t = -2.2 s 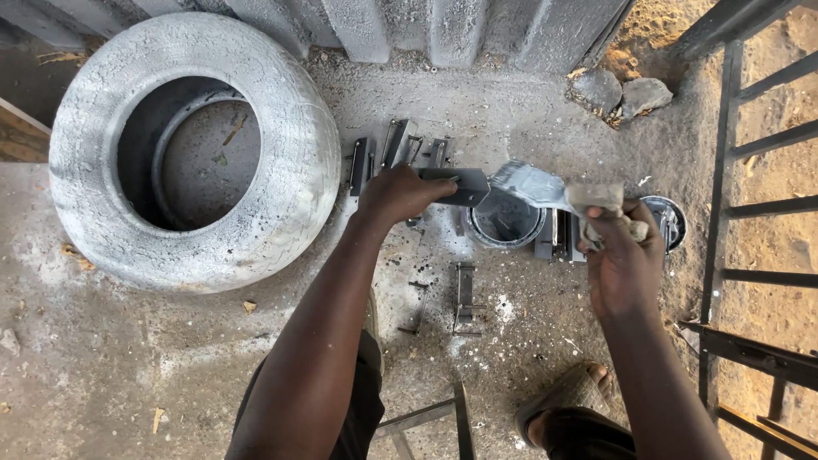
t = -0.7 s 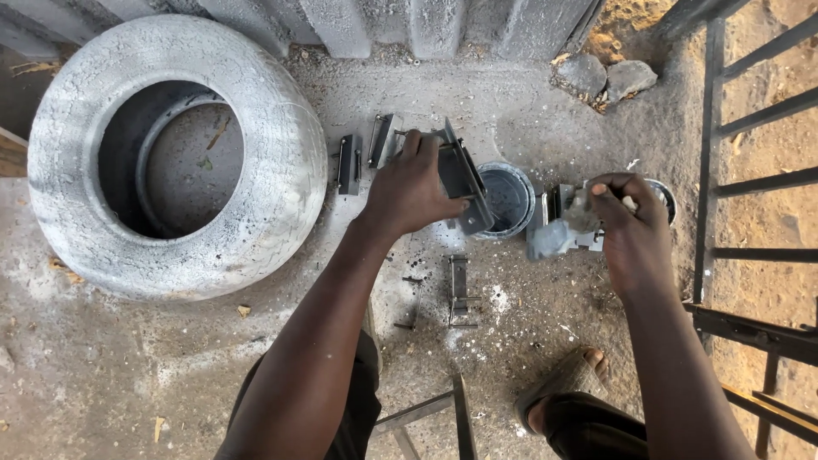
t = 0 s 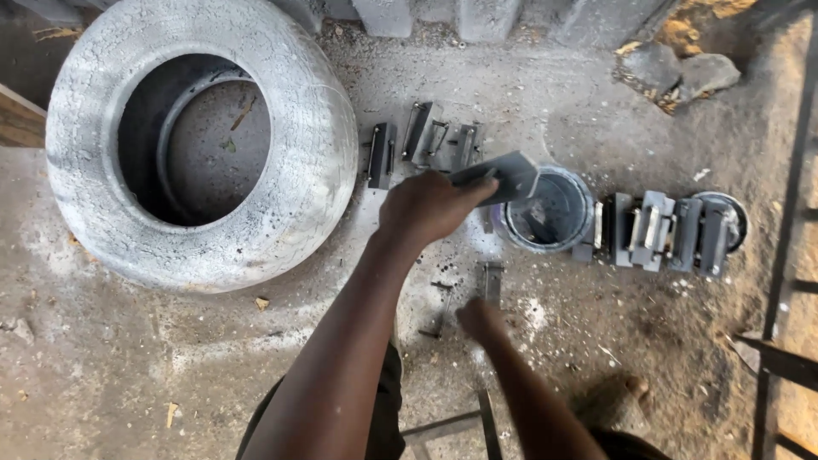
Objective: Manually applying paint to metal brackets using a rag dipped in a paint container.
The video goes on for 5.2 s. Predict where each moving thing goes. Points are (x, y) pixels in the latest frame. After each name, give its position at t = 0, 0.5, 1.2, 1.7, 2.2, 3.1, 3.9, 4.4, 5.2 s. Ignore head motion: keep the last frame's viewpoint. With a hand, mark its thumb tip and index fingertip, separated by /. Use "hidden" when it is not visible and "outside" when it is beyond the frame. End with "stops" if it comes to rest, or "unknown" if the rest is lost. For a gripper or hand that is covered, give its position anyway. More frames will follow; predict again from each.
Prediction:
paintbrush with rag-wrapped handle: hidden hidden (713, 328) (675, 306) (653, 282) (646, 260) (647, 258) hidden hidden
dark grey angle bracket: (496, 179) (482, 178) (561, 190) (571, 201) (571, 198) (592, 210) (604, 232) (706, 242) (707, 271)
metal plate with two bolts: (437, 310) (444, 312) (750, 251) (711, 249) (660, 241) (642, 241) (636, 244) (738, 247) (721, 266)
left hand: (503, 180)/(457, 211) (472, 174)/(456, 219) (549, 171)/(558, 223) (562, 175)/(547, 244) (565, 171)/(551, 239) (598, 184)/(575, 246) (601, 185)/(571, 246) (554, 189)/(534, 202) (558, 243)/(521, 248)
right hand: (460, 313)/(464, 321) (454, 314)/(460, 316) (689, 259)/(715, 250) (652, 250)/(670, 235) (631, 244)/(646, 232) (604, 254)/(611, 244) (595, 269)/(622, 227) (693, 264)/(706, 240) (701, 269)/(711, 285)

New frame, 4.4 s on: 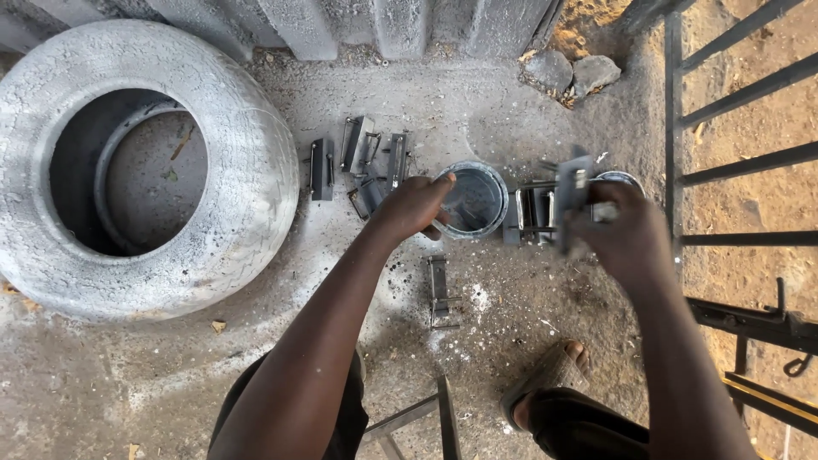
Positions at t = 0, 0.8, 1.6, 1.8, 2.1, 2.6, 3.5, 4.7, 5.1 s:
paintbrush with rag-wrapped handle: hidden hidden hidden (652, 285) (520, 307) (507, 312) (461, 327) (497, 241) (501, 254)
dark grey angle bracket: (571, 202) (613, 235) (601, 268) (594, 271) stops
metal plate with two bolts: (578, 198) (619, 229) (603, 260) (595, 269) stops
bare metal angle bracket: (438, 287) (438, 287) (438, 287) (438, 287) (438, 287) (436, 294) (375, 235) (437, 197) (436, 199)
metal plate with two bolts: (432, 295) (432, 295) (432, 295) (432, 295) (432, 295) (432, 301) (367, 252) (445, 225) (451, 226)
metal plate with two bolts: (442, 286) (442, 286) (442, 286) (442, 286) (442, 286) (439, 292) (376, 235) hidden hidden
left hand: (452, 174)/(447, 190) (470, 222)/(442, 231) (461, 235)/(437, 233) (461, 233)/(436, 227) (454, 221)/(433, 217) (442, 202)/(423, 201) (421, 210)/(393, 204) (442, 160)/(462, 182) (438, 158)/(460, 185)
right hand: (568, 222)/(578, 202) (609, 236)/(619, 248) (604, 271)/(610, 279) (581, 252)/(601, 251) (449, 299)/(467, 297) (434, 301)/(443, 296) (423, 271)/(426, 256) (481, 207)/(485, 176) (484, 184)/(478, 179)

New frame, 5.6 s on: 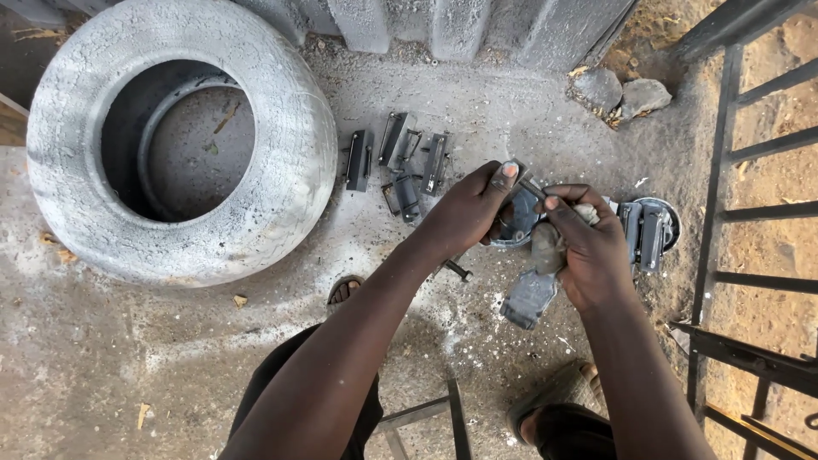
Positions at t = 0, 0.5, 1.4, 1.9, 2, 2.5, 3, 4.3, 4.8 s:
paintbrush with rag-wrapped handle: (544, 262) (534, 291) (505, 279) (497, 282) (491, 280) (537, 286) (507, 281) (497, 278) (494, 284)
bare metal angle bracket: (488, 204) (487, 211) (472, 183) (471, 176) (471, 174) (494, 208) (461, 175) stops
metal plate with two bolts: (502, 234) (491, 219) (506, 231) (506, 232) (501, 234) (468, 241) (437, 248) stops
metal plate with two bolts: hidden (475, 212) hidden hidden hidden (486, 208) (437, 174) stops
left hand: (502, 167)/(511, 196) (519, 181)/(486, 175) (494, 167)/(482, 157) (505, 151)/(488, 157) (504, 148)/(487, 155) (539, 171)/(507, 169) (432, 118)/(480, 130) (433, 110)/(495, 115) (436, 112)/(498, 118)
right hand: (548, 201)/(546, 194) (507, 228)/(510, 220) (508, 224)/(502, 229) (522, 222)/(511, 230) (512, 227)/(504, 235) (527, 219)/(519, 221) (484, 248)/(481, 239) (490, 233)/(489, 221) (488, 231)/(483, 215)

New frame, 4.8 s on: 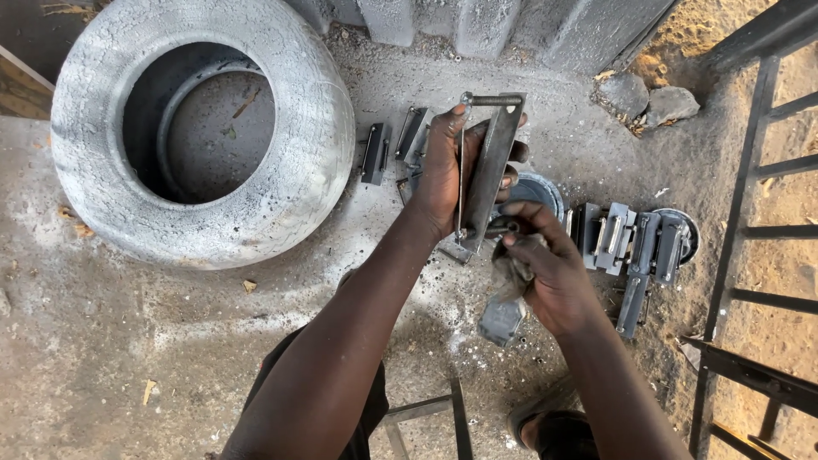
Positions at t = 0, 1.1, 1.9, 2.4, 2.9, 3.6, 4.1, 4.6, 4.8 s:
paintbrush with rag-wrapped handle: (511, 286) hidden (511, 402) (584, 286) (636, 273) (573, 227) (520, 212) (528, 203) (534, 213)
bare metal angle bracket: (489, 174) (446, 151) (487, 166) (546, 237) (593, 203) (491, 120) (494, 107) (491, 107) (497, 114)
metal plate with two bolts: (461, 169) (478, 243) (417, 298) stops
left hand: (465, 108)/(526, 118) (420, 102)/(438, 117) (475, 120)/(481, 145) (561, 219)/(559, 235) (564, 207)/(553, 202) (477, 127)/(479, 136) stops
right hand: (509, 233)/(505, 216) (482, 278)/(475, 284) (520, 336)/(528, 347) (566, 211)/(573, 207) (660, 220)/(665, 228) (579, 228)/(587, 215) (526, 218)/(527, 198) (530, 203)/(540, 195) (534, 218)/(544, 205)

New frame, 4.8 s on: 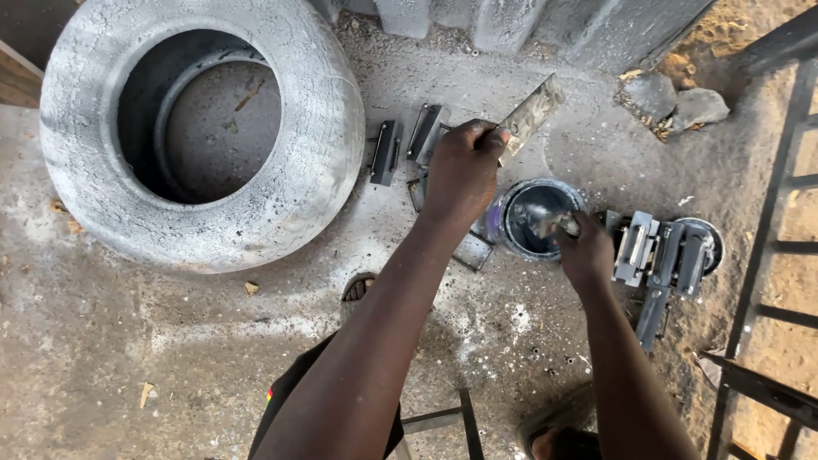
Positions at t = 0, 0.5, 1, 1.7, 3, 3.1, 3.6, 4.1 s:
paintbrush with rag-wrapped handle: (555, 224) (548, 239) (643, 233) (682, 222) (778, 221) (793, 221) (812, 222) (798, 213)
bare metal angle bracket: (527, 121) (524, 123) (533, 144) (591, 206) (602, 198) (602, 198) (601, 191) (601, 189)
left hand: (498, 137)/(506, 142) (496, 134)/(505, 135) (504, 142)/(509, 159) (556, 171)/(554, 189) (558, 170)/(549, 172) (557, 171)/(550, 172) (546, 162)/(546, 175) (546, 161)/(543, 168)
right hand: (555, 229)/(565, 216) (550, 240)/(564, 233) (700, 233)/(674, 242) (748, 224)/(704, 219) (779, 213)/(797, 215) (801, 214)/(817, 214) outside (810, 212)/outside

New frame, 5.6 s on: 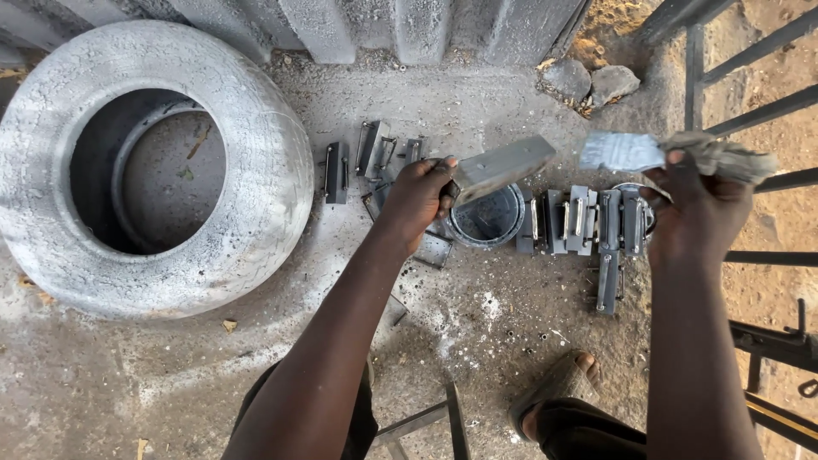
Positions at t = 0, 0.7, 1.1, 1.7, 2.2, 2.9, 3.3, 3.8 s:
paintbrush with rag-wrapped handle: (672, 155) (620, 146) (541, 210) (617, 167) (743, 149) (607, 167) (591, 200) (590, 174)
bare metal angle bracket: (498, 170) (504, 157) (479, 126) (530, 151) (547, 169) (524, 139) (466, 120) (526, 169)
left hand: (453, 166)/(462, 164) (461, 170)/(468, 186) (438, 154)/(442, 168) (482, 176)/(485, 182) (485, 184)/(490, 190) (480, 168)/(481, 183) (442, 149)/(439, 176) (488, 174)/(476, 199)
right hand: (674, 153)/(701, 145) (632, 155)/(641, 140) (521, 230)/(543, 204) (595, 180)/(630, 158) (731, 149)/(761, 157) (590, 181)/(619, 161) (589, 207)/(609, 207) (597, 179)/(603, 167)

